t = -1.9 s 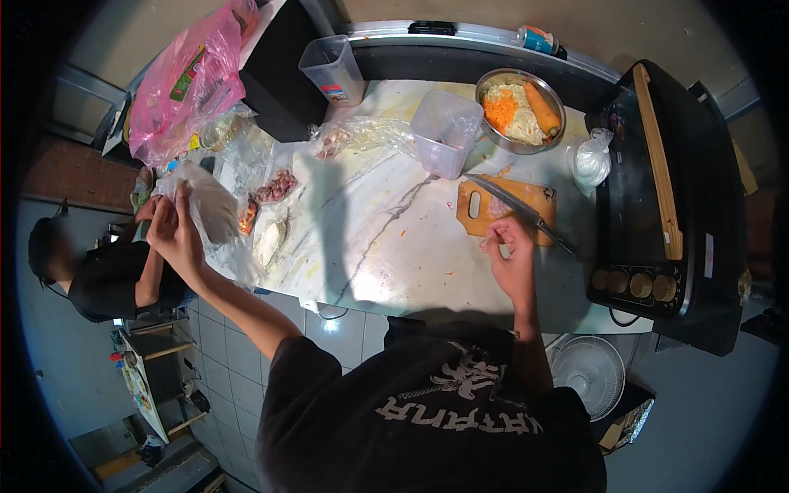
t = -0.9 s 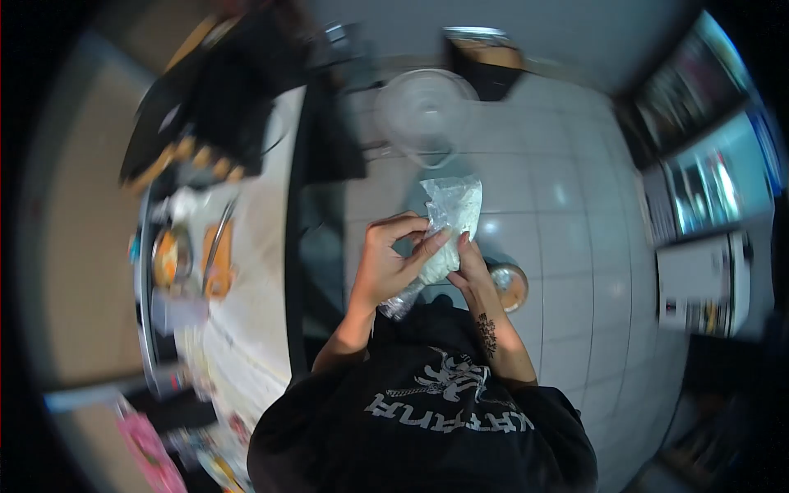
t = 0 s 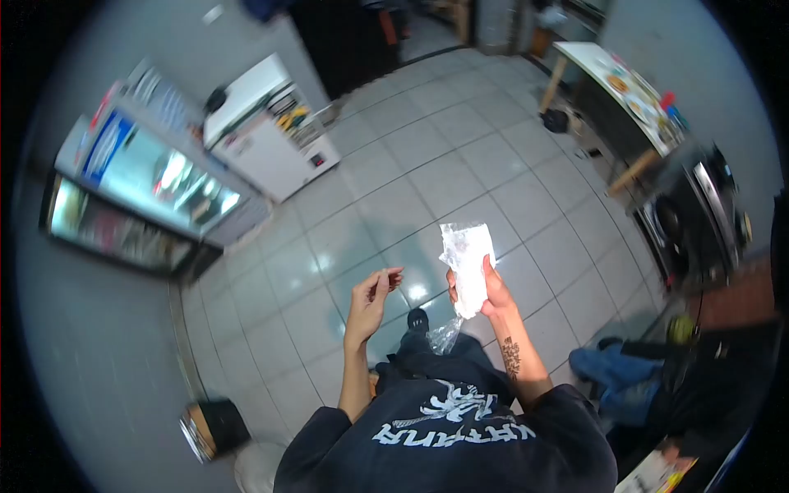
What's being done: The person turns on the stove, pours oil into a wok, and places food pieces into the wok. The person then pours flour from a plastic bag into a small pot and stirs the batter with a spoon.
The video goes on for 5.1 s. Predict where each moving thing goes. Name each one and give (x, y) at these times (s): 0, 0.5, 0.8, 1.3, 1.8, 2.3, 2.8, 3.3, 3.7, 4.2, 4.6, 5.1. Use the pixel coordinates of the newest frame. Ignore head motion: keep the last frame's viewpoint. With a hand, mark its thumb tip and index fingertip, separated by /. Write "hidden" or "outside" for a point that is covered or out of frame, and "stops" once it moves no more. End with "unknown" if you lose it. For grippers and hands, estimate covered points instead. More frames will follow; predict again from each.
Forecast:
clear plastic bag of flour: (467, 266) (606, 182) (640, 164) (658, 139) (662, 134) (658, 132) stops
left hand: (391, 272)/(404, 270) (582, 162)/(583, 167) (634, 166)/(632, 160) (656, 136)/(655, 135) (662, 131)/(659, 133) (661, 126)/(657, 133) (656, 128)/(652, 132) stops
right hand: (491, 255)/(454, 257) (616, 177)/(602, 175) (643, 167)/(637, 167) (665, 143)/(661, 144) (667, 133)/(665, 134) (659, 128)/(658, 130) stops

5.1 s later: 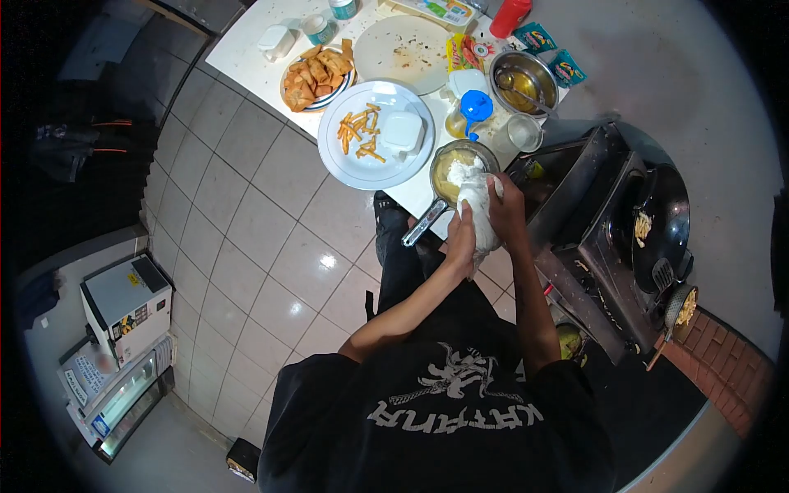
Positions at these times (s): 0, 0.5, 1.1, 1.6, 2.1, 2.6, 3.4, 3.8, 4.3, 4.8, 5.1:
clear plastic bag of flour: (477, 210) (473, 210) (470, 208) (474, 208) (469, 214) (468, 227) (488, 239) (497, 242) (493, 245) (474, 242) (425, 237)
left hand: (464, 201)/(477, 199) (463, 206)/(468, 204) (469, 214)/(471, 205) (475, 220)/(469, 205) (467, 233)/(460, 211) (457, 239)/(457, 219) (480, 249)/(483, 231) (493, 239)/(494, 230) (486, 241)/(485, 237) (456, 267)/(452, 265) (401, 257)/(396, 256)
right hand: (491, 178)/(491, 178) (484, 187)/(485, 180) (486, 185)/(487, 180) (495, 194)/(493, 189) (493, 213)/(493, 208) (508, 238)/(505, 230) (523, 257)/(519, 248) (532, 261)/(529, 250) (529, 263)/(526, 255) (512, 241)/(503, 242) (442, 228)/(435, 224)

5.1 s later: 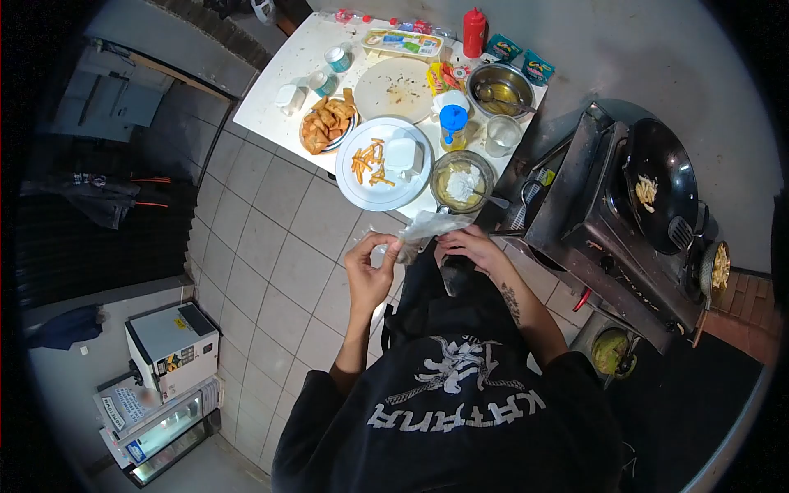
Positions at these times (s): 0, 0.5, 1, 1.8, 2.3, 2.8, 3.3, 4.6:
clear plastic bag of flour: (424, 229) (430, 196) (444, 186) (450, 180) (445, 186) stops
small pot with handle: (462, 182) (472, 188) (508, 203) (523, 203) (534, 219) (542, 229) (542, 227) (535, 221)
metal spoon: (489, 198) (489, 198) (489, 198) (489, 198) (489, 198) (489, 198) (578, 245) (596, 243)
left hand: (400, 242)/(397, 242) (412, 207)/(410, 209) (438, 186)/(435, 188) (447, 189)/(436, 178) (519, 247)/(522, 257) (526, 266)/(520, 268) (529, 257)/(518, 268) (508, 261)/(492, 271)
right hand: (449, 231)/(444, 230) (461, 229)/(465, 235) (504, 251)/(505, 260) (515, 255)/(518, 264) (514, 259)/(512, 264) (513, 278)/(511, 275) (571, 239)/(565, 245) (586, 252)/(581, 243)

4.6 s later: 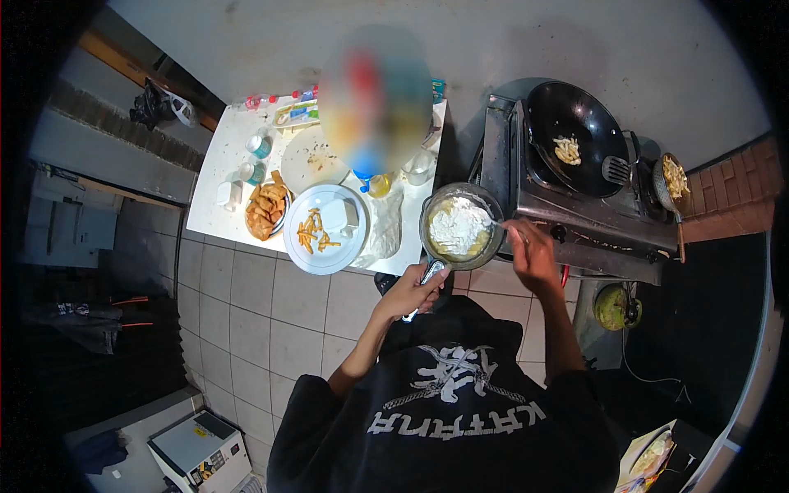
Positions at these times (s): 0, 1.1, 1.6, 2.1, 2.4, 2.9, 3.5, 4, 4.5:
small pot with handle: (461, 227) (480, 221) (466, 226) (449, 253) (454, 271) (478, 268) (531, 274) (542, 270) (545, 263)
metal spoon: (491, 222) (585, 182) (542, 222) (374, 350) (376, 429) (529, 415) (725, 395) (718, 363) (726, 372)
left hand: (448, 271)/(439, 285) (464, 265)/(454, 277) (448, 271)/(438, 284) (422, 298)/(410, 311) (423, 314)/(408, 322) (444, 312)/(429, 321) (491, 316)/(476, 322) (506, 312)/(491, 318) (507, 305)/(492, 312)
right hand: (512, 232)/(505, 227) (539, 224)/(534, 216) (512, 253)/(505, 244) (478, 288)/(473, 279) (479, 299)/(476, 290) (503, 316)/(503, 305) (599, 300)/(594, 291) (594, 320)/(587, 312) (592, 322)/(592, 315)

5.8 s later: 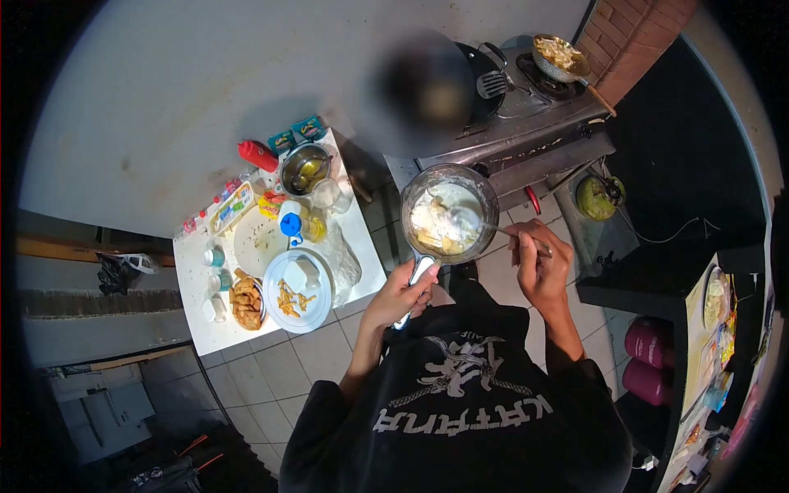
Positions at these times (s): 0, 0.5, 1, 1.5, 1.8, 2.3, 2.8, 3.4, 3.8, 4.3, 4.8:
small pot with handle: hidden (455, 220) (421, 244) (367, 289) (352, 312) (339, 318) (349, 314) (347, 305) (348, 302) (357, 296) (353, 294)
metal spoon: (491, 228) (505, 205) (469, 239) (393, 290) (361, 303) (360, 330) (358, 301) (362, 316) (351, 331) (365, 284) (374, 276)
right hand: (519, 233)/(509, 231) (523, 218)/(523, 211) (491, 239)/(484, 241) (419, 296)/(412, 291) (379, 311)/(371, 305) (382, 334)/(374, 329) (386, 295)/(377, 294) (378, 311)/(371, 308) (378, 333)/(368, 329) (386, 279)/(379, 280) (393, 267)/(386, 270)

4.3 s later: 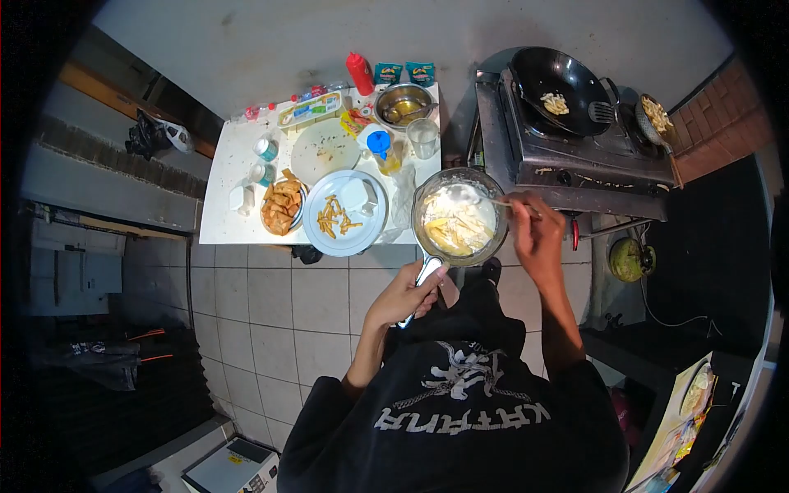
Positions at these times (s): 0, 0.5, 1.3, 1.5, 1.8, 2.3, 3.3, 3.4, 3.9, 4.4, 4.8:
metal spoon: (492, 201) (485, 205) (475, 220) (493, 212) (477, 243) (489, 206) (479, 235) (475, 232) (467, 218) (482, 208) (493, 198)
right hand: (517, 203)/(506, 203) (510, 202)/(498, 205) (505, 224)/(497, 221) (526, 222)/(518, 218) (507, 241)/(497, 239) (518, 215)/(513, 208) (507, 239)/(497, 236) (500, 234)/(491, 231) (503, 213)/(491, 216) (511, 211)/(502, 210) (526, 199)/(517, 200)

